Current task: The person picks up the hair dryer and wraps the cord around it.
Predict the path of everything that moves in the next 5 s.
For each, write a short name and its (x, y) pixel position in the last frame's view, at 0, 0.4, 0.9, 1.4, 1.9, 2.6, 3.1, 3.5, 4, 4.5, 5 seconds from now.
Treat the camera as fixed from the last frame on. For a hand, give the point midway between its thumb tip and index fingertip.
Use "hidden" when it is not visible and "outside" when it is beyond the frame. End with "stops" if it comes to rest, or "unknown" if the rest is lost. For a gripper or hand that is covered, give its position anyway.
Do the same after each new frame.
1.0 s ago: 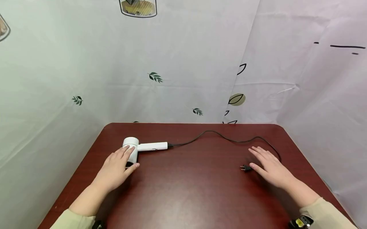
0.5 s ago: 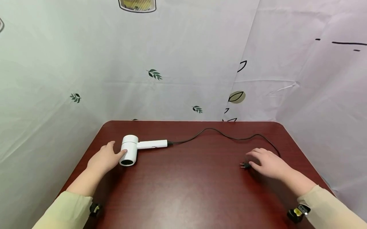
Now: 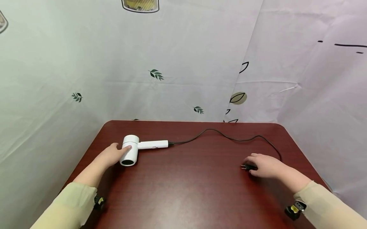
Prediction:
white hair dryer with black cord: (139, 146) (139, 145) (139, 145) (139, 144) (141, 145) (145, 136) (156, 139) (165, 144) (172, 152) (173, 160) (172, 161)
left hand: (118, 147) (124, 148) (125, 148) (125, 147) (127, 146) (132, 138) (143, 141) (152, 145) (159, 151) (163, 156) (163, 157)
right hand: (246, 170) (248, 172) (248, 170) (246, 167) (246, 164) (232, 157) (221, 154) (211, 151) (201, 143) (201, 134) (210, 126)

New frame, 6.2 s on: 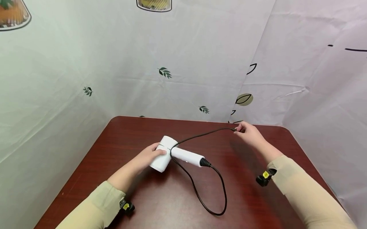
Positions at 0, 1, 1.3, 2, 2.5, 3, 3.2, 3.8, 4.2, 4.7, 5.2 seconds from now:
white hair dryer with black cord: (173, 152) (170, 145) (169, 145) (164, 143) (159, 140) (158, 139) (156, 138) (151, 134) (147, 134) (142, 133) (133, 132)
left hand: (162, 149) (159, 146) (157, 145) (154, 145) (149, 143) (146, 141) (144, 140) (138, 138) (133, 137) (127, 136) (119, 137)
right hand: (236, 133) (241, 141) (243, 142) (252, 145) (256, 144) (264, 146) (267, 147) (270, 152) (273, 155) (274, 159) (274, 161)

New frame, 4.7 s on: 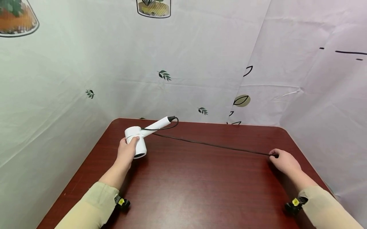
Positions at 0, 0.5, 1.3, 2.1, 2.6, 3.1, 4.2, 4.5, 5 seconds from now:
white hair dryer with black cord: (142, 134) (134, 133) (154, 137) (138, 129) (132, 131) (138, 134) (169, 153) (174, 158) (174, 160)
left hand: (128, 137) (120, 138) (143, 143) (125, 134) (117, 136) (123, 137) (157, 149) (164, 153) (165, 156)
right hand: (271, 158) (272, 160) (256, 149) (252, 159) (257, 166) (243, 157) (203, 122) (204, 119) (213, 120)

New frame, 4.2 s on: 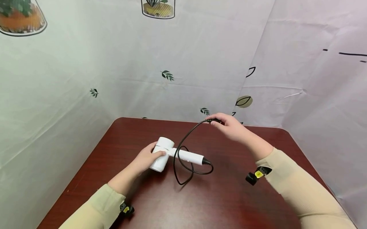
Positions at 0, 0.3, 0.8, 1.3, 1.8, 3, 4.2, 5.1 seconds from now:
white hair dryer with black cord: (171, 152) (176, 157) (176, 160) (175, 160) (172, 162) (171, 175) (161, 150) (153, 132)
left hand: (160, 149) (166, 152) (167, 155) (165, 157) (162, 156) (163, 167) (149, 149) (138, 140)
right hand: (206, 122) (206, 119) (215, 120) (229, 122) (241, 125) (256, 130) (265, 142) (258, 151)

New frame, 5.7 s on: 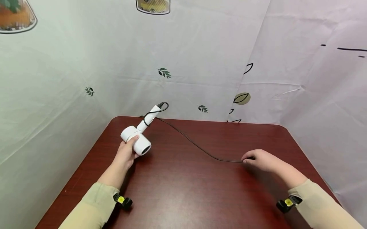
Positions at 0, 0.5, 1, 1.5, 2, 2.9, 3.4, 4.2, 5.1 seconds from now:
white hair dryer with black cord: (140, 129) (138, 131) (145, 134) (156, 138) (168, 146) (174, 160) (172, 158) (170, 157) (169, 153)
left hand: (130, 136) (124, 135) (132, 136) (142, 138) (157, 144) (163, 155) (160, 154) (158, 152) (157, 151)
right hand: (242, 164) (236, 177) (220, 186) (193, 143) (181, 109) (208, 99) (216, 107) (221, 129) (223, 135)

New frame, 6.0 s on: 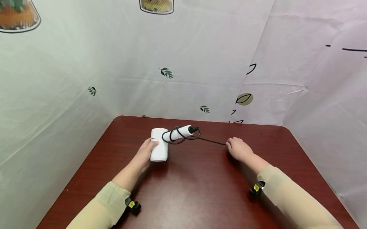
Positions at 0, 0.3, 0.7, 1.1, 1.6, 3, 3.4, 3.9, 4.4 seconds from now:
white hair dryer with black cord: (166, 137) (162, 133) (160, 132) (157, 132) (157, 133) (171, 148) (173, 152) (177, 154) (180, 154)
left hand: (153, 141) (149, 138) (147, 137) (147, 138) (144, 138) (159, 146) (161, 148) (166, 151) (168, 150)
right hand: (226, 145) (223, 152) (220, 161) (216, 169) (205, 178) (210, 134) (221, 123) (225, 127) (222, 132)

